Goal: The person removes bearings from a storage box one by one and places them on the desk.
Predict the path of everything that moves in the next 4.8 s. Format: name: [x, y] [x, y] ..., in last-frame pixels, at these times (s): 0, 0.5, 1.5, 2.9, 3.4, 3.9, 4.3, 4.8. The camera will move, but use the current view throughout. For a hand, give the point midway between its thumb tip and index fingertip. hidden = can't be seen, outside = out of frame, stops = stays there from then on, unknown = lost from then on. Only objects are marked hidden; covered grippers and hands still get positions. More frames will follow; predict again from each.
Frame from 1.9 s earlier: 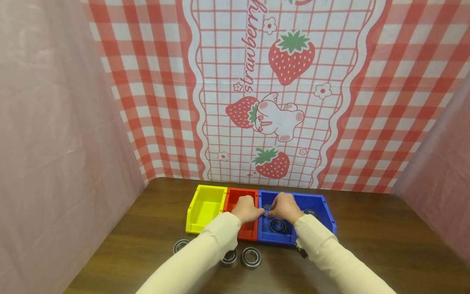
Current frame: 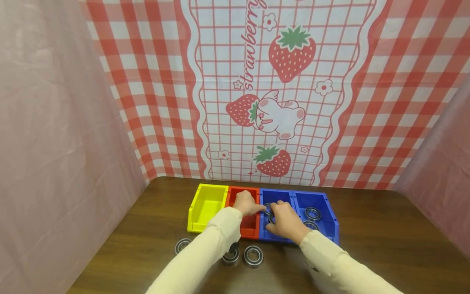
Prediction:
steel ball bearing: [273, 217] [276, 238] [274, 257] stops
right hand: [273, 220] [275, 236] [272, 256] [274, 209] [273, 210] [273, 210] [274, 214] [274, 215]

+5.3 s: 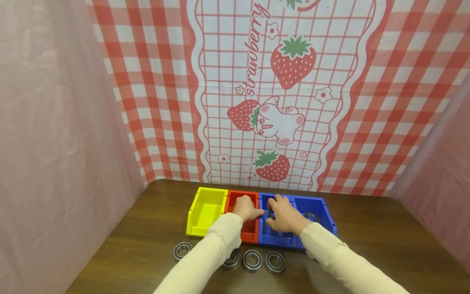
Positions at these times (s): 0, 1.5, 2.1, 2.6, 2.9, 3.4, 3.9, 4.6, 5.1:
steel ball bearing: [272, 215] [294, 263] stops
steel ball bearing: [309, 232] [309, 232] [309, 232] [309, 232] [309, 232] [307, 231] [307, 227] [305, 225] [306, 222]
left hand: [264, 212] [263, 212] [265, 213] [277, 204] [293, 207] [300, 216] stops
right hand: [273, 216] [292, 264] [292, 266] [306, 241] [309, 227] [309, 227] [310, 229] [308, 228] [308, 226]

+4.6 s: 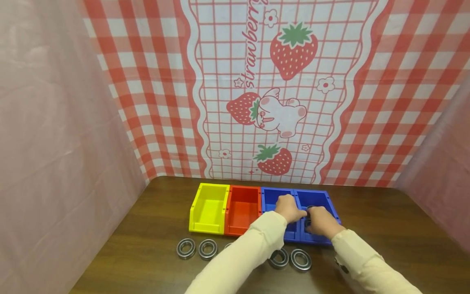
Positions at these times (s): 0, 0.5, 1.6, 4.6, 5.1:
steel ball bearing: [308, 220] [310, 217] [322, 246] [324, 264] [324, 264]
right hand: [311, 223] [311, 220] [321, 249] unknown

